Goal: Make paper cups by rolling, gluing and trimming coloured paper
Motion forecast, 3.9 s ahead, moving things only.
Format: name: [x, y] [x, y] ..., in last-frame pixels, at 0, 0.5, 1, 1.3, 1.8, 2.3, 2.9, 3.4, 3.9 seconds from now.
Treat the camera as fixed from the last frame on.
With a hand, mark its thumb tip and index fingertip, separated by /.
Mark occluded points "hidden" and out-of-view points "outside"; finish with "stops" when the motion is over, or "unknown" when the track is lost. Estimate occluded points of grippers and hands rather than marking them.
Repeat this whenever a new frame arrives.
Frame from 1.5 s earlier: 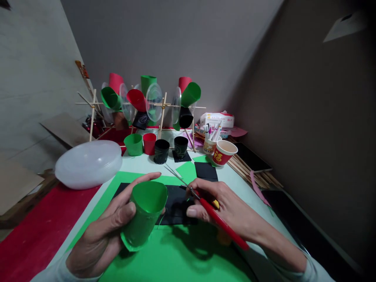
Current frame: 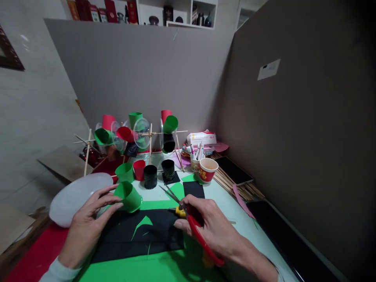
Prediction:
green paper cup: [134, 199] [136, 185] [152, 198] [152, 198] [152, 198] [146, 203] [164, 197] [176, 195] [189, 182]
red-handled scissors: [188, 214] [189, 211] [189, 211] [188, 212] [190, 210] [159, 200] [184, 199] [198, 199] [209, 187]
green paper scraps: [144, 223] [144, 223] [150, 221] [148, 222] [138, 228] [132, 243] [135, 254] [128, 252] hidden
right hand: [173, 223]/[185, 219] [176, 218]/[186, 214] [176, 220]/[185, 214] [177, 219]/[185, 215] [178, 215]/[186, 214] [156, 205]/[159, 194] [171, 191]/[175, 188] [183, 187]/[184, 182] [195, 176]/[194, 171]

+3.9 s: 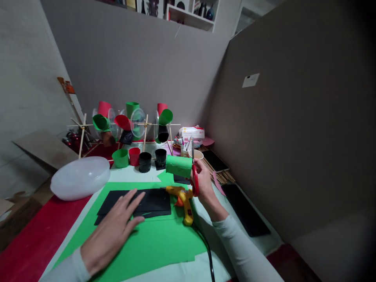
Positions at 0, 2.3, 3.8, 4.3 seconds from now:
green paper cup: [179, 166] [168, 173] [162, 184] [146, 199]
red-handled scissors: [194, 171] [184, 176] [179, 181] [167, 193]
right hand: [184, 162]/[184, 158] [176, 167]/[176, 163] [169, 173]/[170, 173] [160, 194]/[162, 190]

